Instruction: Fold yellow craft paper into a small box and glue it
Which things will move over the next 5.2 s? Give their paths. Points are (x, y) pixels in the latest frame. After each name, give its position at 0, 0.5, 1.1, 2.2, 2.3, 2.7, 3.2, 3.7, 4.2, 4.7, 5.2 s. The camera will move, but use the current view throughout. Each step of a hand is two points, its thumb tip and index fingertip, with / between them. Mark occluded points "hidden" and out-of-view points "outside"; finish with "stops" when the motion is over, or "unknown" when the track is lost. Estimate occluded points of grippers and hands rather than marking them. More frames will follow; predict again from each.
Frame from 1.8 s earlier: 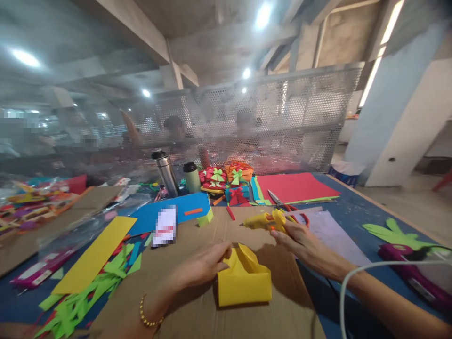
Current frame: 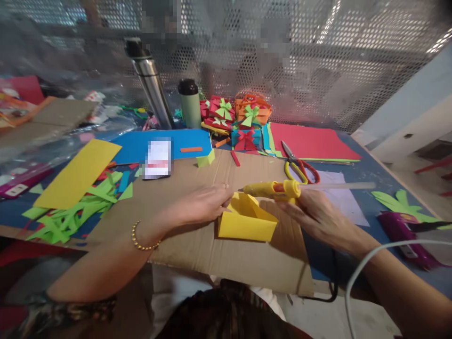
yellow hot glue gun: (280, 191) (270, 198) (268, 197) (271, 199) (269, 198) (269, 198) (268, 196) (270, 196) (269, 196) (269, 198) (290, 171)
right hand: (276, 198)/(287, 212) (270, 204)/(284, 217) (268, 203)/(287, 217) (271, 207)/(279, 215) (269, 205)/(282, 215) (273, 206)/(283, 217) (270, 204)/(288, 218) (269, 205)/(283, 216) (268, 203)/(287, 217) (270, 205)/(287, 219) (283, 179)/(279, 192)

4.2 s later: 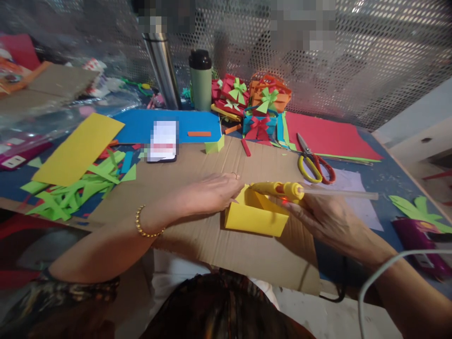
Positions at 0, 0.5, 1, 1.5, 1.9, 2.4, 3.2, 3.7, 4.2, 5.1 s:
yellow hot glue gun: (284, 190) (283, 192) (311, 165) (283, 169) (275, 172) stops
left hand: (236, 203)/(231, 203) (237, 202)/(233, 203) (234, 201)/(233, 203) (238, 201)/(235, 203) (232, 197)/(230, 203) (241, 198)/(260, 190) (239, 198)/(235, 207) (246, 197)/(230, 202) (238, 197)/(231, 200) (238, 189)/(241, 186)
right hand: (285, 199)/(302, 214) (286, 201)/(301, 217) (303, 173)/(293, 187) (277, 175)/(272, 189) (271, 179)/(261, 190) stops

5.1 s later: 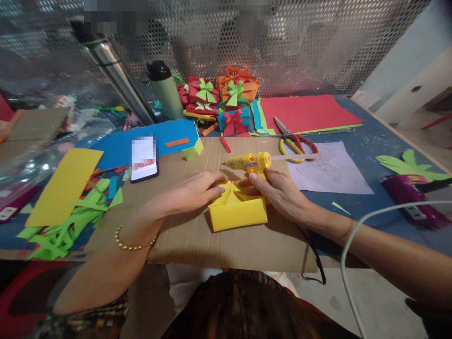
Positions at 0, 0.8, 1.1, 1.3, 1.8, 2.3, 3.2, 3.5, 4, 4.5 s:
yellow hot glue gun: (251, 164) (252, 164) (252, 164) (252, 165) (251, 164) (252, 164) (275, 149) (303, 144) (328, 155) (333, 161)
left hand: (222, 188)/(226, 184) (223, 195)/(224, 198) (223, 195)/(227, 199) (225, 195)/(228, 202) (225, 196)/(229, 203) (226, 192)/(240, 191) (216, 190)/(235, 189) (213, 177)/(211, 184) (228, 197)/(217, 186) (226, 199)/(219, 195)
right hand: (245, 172)/(243, 186) (244, 173)/(243, 185) (245, 173)/(244, 184) (245, 173)/(244, 184) (244, 172)/(244, 185) (245, 173)/(245, 185) (264, 160)/(266, 174) (310, 160)/(308, 144) (325, 167)/(340, 156) (259, 197)/(263, 192)

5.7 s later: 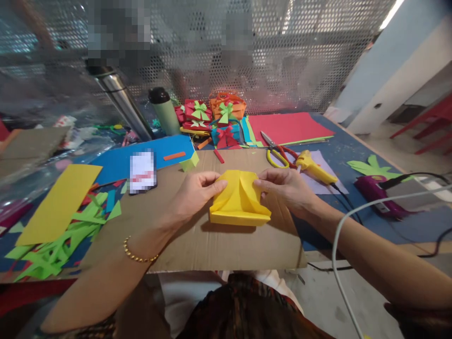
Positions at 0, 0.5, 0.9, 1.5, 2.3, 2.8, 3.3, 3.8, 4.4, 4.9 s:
yellow paper box: (239, 199) (242, 201) (242, 203) (243, 204) (242, 204) (241, 204) (242, 204) (244, 204) (234, 209) (236, 210)
left hand: (233, 184)/(228, 192) (233, 185)/(230, 193) (231, 186)/(227, 193) (233, 185)/(235, 182) (227, 184)/(233, 180) (227, 184)/(232, 181) (226, 187)/(231, 185) (238, 184)/(229, 189) (232, 185)/(230, 173) (234, 187)/(236, 176)
right hand: (251, 182)/(257, 189) (250, 185)/(253, 190) (248, 185)/(255, 191) (249, 187)/(249, 183) (250, 186)/(249, 180) (249, 186)/(248, 180) (251, 188)/(250, 183) (251, 189)/(249, 185) (253, 198)/(243, 181) (247, 188)/(250, 200)

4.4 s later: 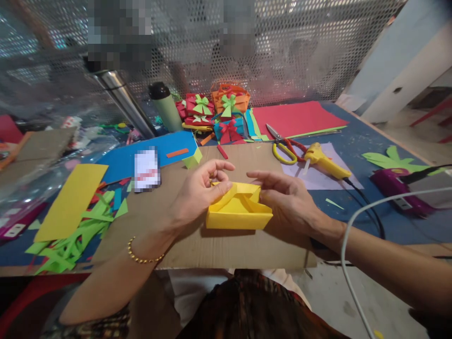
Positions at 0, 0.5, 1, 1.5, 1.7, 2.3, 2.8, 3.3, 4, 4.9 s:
yellow paper box: (238, 207) (240, 208) (241, 209) (244, 215) (247, 216) (247, 223) (244, 216) stops
left hand: (235, 183)/(233, 170) (237, 184)/(239, 173) (238, 187)/(241, 175) (243, 193)/(247, 180) (245, 194)/(248, 182) (244, 198)/(240, 203) (239, 194)/(234, 198) stops
right hand: (257, 196)/(247, 177) (250, 186)/(254, 197) (251, 184)/(258, 199) (243, 192)/(249, 205) (246, 192)/(256, 206) (241, 194)/(253, 208) (246, 187)/(259, 201) (244, 188)/(255, 202) (247, 185)/(259, 201) (251, 186)/(264, 199)

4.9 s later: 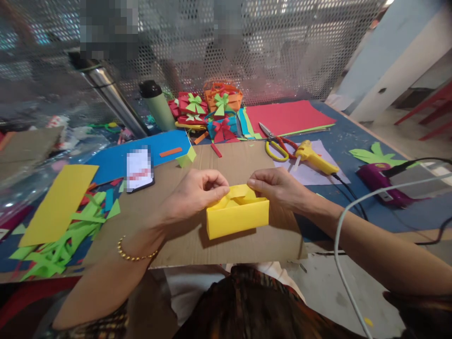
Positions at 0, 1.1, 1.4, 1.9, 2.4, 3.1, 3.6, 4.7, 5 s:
yellow paper box: (237, 212) (244, 216) (247, 213) (247, 212) (246, 217) (245, 209) (239, 220) (233, 220) (238, 222)
left hand: (232, 190)/(227, 196) (230, 191)/(224, 199) (233, 188)/(225, 199) (227, 192)/(222, 198) (236, 195)/(230, 203) (235, 188)/(228, 197) (243, 195)/(228, 205) (238, 198)/(228, 208) (243, 196)/(226, 208)
right hand: (244, 183)/(257, 195) (234, 198)/(249, 204) (237, 197)/(251, 203) (238, 195)/(252, 201) (234, 199)/(250, 204) (239, 189)/(254, 197) (235, 195)/(251, 204) (234, 199)/(254, 210) (239, 203)/(251, 212)

